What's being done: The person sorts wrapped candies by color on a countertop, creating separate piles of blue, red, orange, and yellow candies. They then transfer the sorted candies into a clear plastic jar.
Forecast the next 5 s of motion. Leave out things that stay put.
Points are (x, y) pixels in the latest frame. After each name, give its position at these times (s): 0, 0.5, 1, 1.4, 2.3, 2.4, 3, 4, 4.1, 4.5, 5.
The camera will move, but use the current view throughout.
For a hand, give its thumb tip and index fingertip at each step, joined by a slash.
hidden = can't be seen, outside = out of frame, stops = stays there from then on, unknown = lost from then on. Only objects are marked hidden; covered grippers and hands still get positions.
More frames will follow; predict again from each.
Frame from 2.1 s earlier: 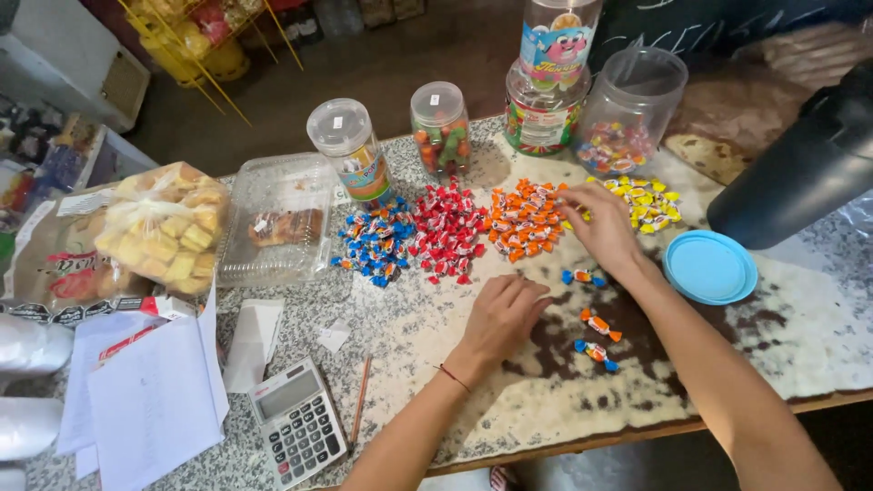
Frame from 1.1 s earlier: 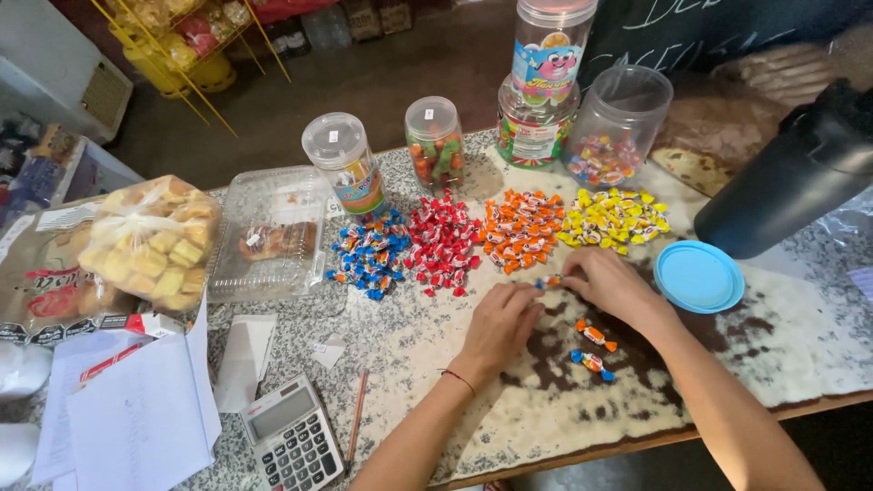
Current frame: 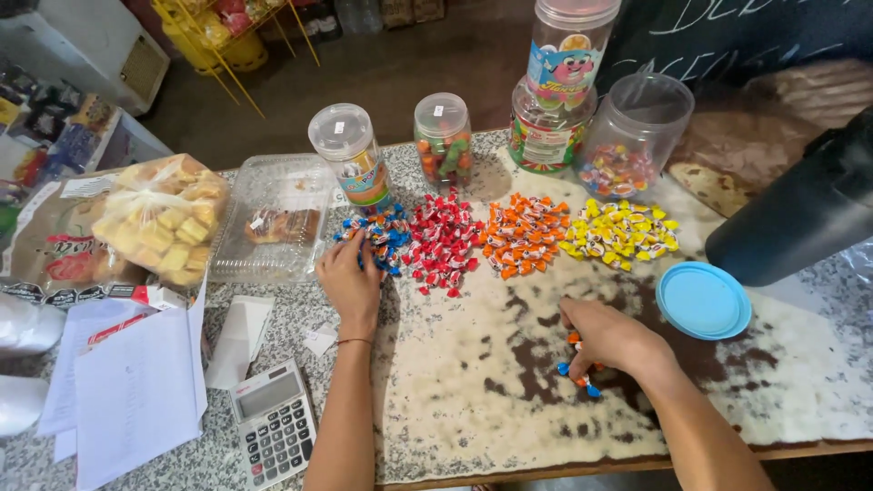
open clear plastic candy jar: (633, 140) (633, 140) (633, 140) (633, 140) (633, 140) (633, 140) (633, 140) (633, 140) (630, 137) (657, 148) (637, 287)
orange wrapped candy: (577, 342) (560, 340) (531, 270) (509, 284) hidden hidden hidden hidden hidden hidden hidden
blue wrapped candy: (578, 379) (578, 379) (578, 379) (578, 379) (539, 346) (532, 336) (477, 256) hidden hidden hidden hidden
left hand: (365, 244)/(363, 232) (400, 250)/(363, 222) (506, 287)/(493, 259) (505, 287)/(503, 275) (546, 356)/(549, 340) (541, 349)/(545, 323) (473, 267)/(481, 259) (534, 338)/(521, 332) (550, 358)/(522, 353) stops
right hand: (574, 385)/(562, 331) (549, 341)/(550, 332) (537, 270)/(537, 262) (518, 288)/(518, 277) (565, 238)/(559, 229) (565, 237)/(563, 232) (518, 284)/(511, 267) (618, 173)/(640, 130) (614, 155)/(645, 103) (645, 187)/(658, 160) (646, 331)/(659, 318)

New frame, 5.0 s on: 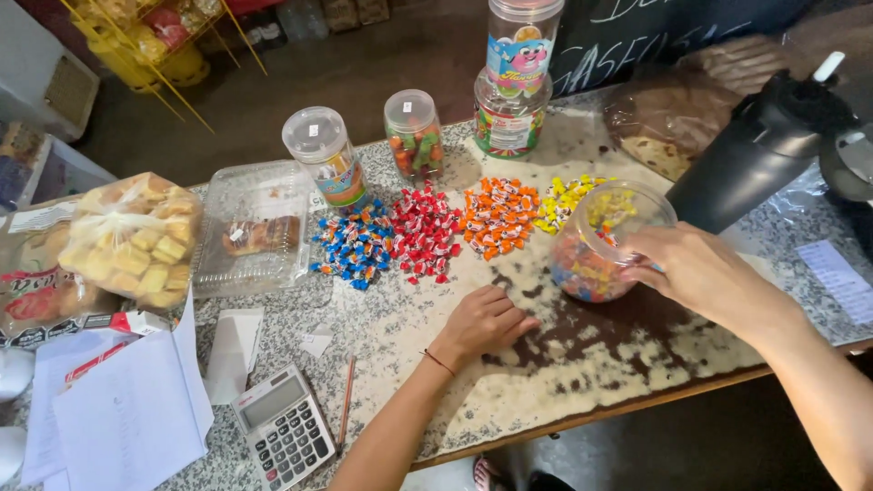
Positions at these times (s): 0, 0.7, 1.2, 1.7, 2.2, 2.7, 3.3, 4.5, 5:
yellow wrapped candy: hidden hidden hidden (603, 176) (584, 199) (498, 310) (513, 297) stops
red wrapped candy: hidden hidden hidden hidden hidden hidden hidden (585, 186) (524, 246)
left hand: (539, 322)/(511, 326) (599, 348)/(605, 308) (582, 329)/(585, 306) (597, 212)/(579, 182) (567, 221)/(570, 203) (493, 312)/(483, 290) (534, 252)/(537, 239) (558, 211)/(556, 185) (512, 257)/(516, 248)
right hand: (620, 283)/(630, 271) (617, 256)/(604, 252) (617, 232)/(625, 246) (604, 162)/(611, 148) (601, 185)/(599, 163) (591, 240)/(578, 244) (597, 271)/(589, 249) (575, 194)/(566, 182) (609, 194)/(596, 188)

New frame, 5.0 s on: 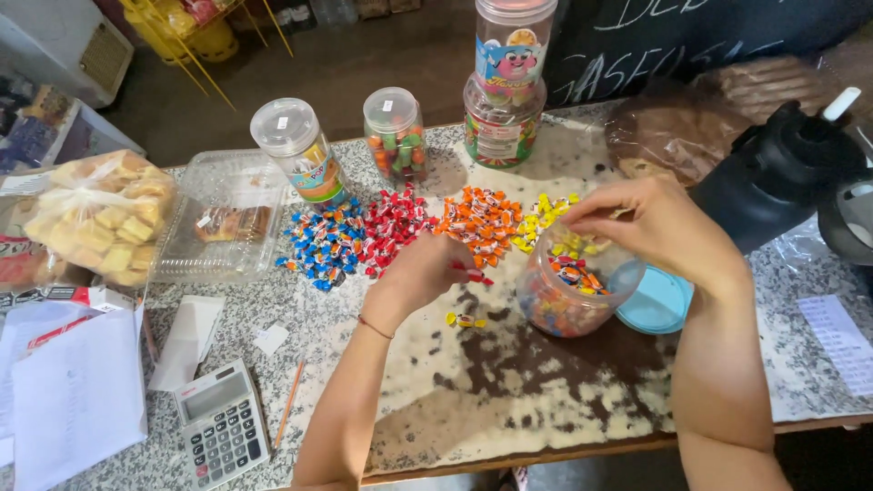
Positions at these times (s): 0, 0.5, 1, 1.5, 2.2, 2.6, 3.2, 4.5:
red wrapped candy: (472, 274) (466, 309) stops
orange wrapped candy: hidden hidden hidden hidden (518, 233) (519, 229) (486, 300) hidden
left hand: (473, 280)/(480, 271) (462, 301)/(456, 291) (457, 264)/(468, 259) (464, 259)/(472, 251) (513, 249)/(515, 218) (493, 236)/(505, 221) (486, 301)/(496, 302) (511, 232)/(511, 218)
right hand: (573, 227)/(560, 219) (568, 287)/(571, 279) (572, 292)/(569, 288) (595, 289)/(588, 288) (536, 240)/(534, 255) (542, 234)/(525, 237) (583, 272)/(579, 276) (579, 230)/(577, 220)

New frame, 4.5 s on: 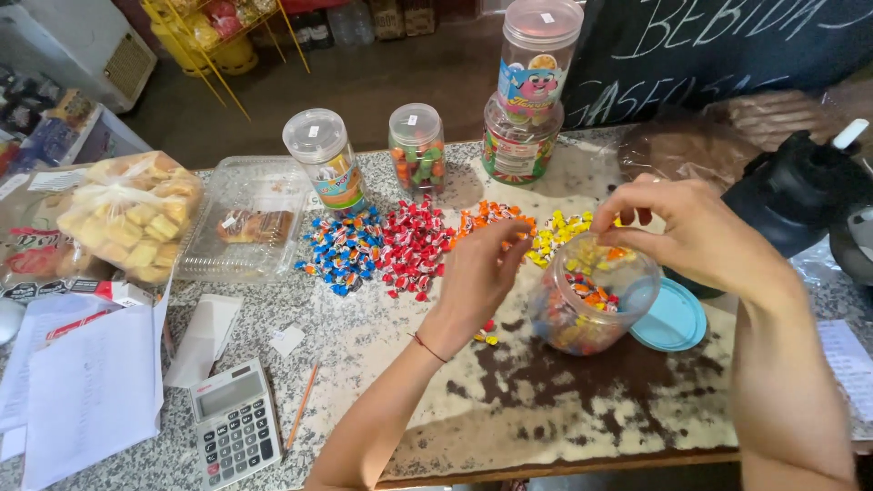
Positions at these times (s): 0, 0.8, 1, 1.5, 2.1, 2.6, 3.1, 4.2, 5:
orange wrapped candy: (611, 251) (573, 249) (540, 314) (499, 337) stops
blue wrapped candy: hidden hidden hidden hidden hidden hidden (587, 283) (490, 308) (467, 303)
left hand: (530, 244)/(530, 230) (552, 259)/(559, 243) (527, 303)/(536, 305) (487, 299)/(496, 313) (508, 319)/(510, 320) (489, 308)/(499, 321) (480, 293)/(482, 288) (486, 318)/(467, 312) (415, 105)/(386, 99)
right hand: (598, 244)/(596, 234) (591, 245)/(593, 239) (607, 251)/(596, 250) (582, 303)/(556, 303) (568, 337)/(572, 319) (560, 330)/(566, 321) (596, 280)/(623, 286) (531, 306)/(533, 299) (594, 286)/(584, 248)

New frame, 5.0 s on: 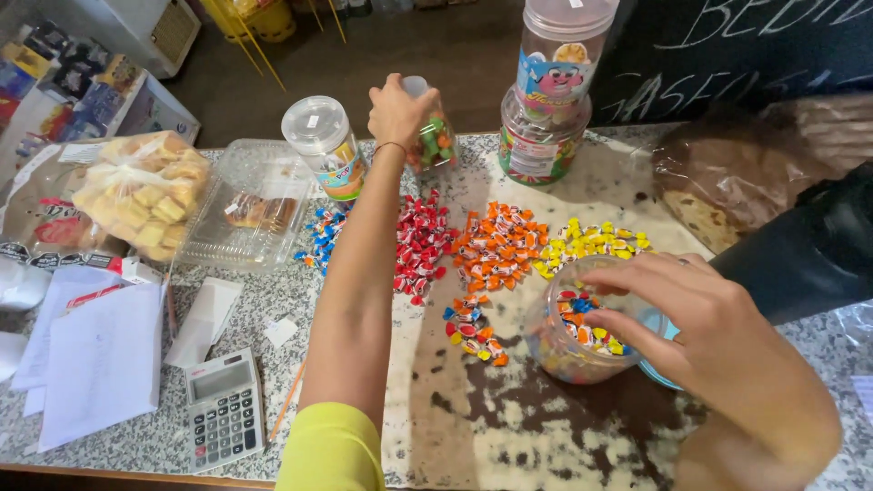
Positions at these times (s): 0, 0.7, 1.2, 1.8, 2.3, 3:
red wrapped candy: hidden hidden hidden hidden (603, 268) (528, 274)
left hand: (433, 90)/(404, 82) (444, 113)/(413, 90) (480, 186)/(477, 172) (549, 319)/(538, 299) (543, 301)/(513, 298) (521, 288)/(527, 257)
right hand: (595, 326)/(588, 282) (603, 320)/(598, 311) (572, 323)/(558, 300) (585, 318)/(586, 316) (648, 311)/(624, 325) (572, 294)/(577, 310)

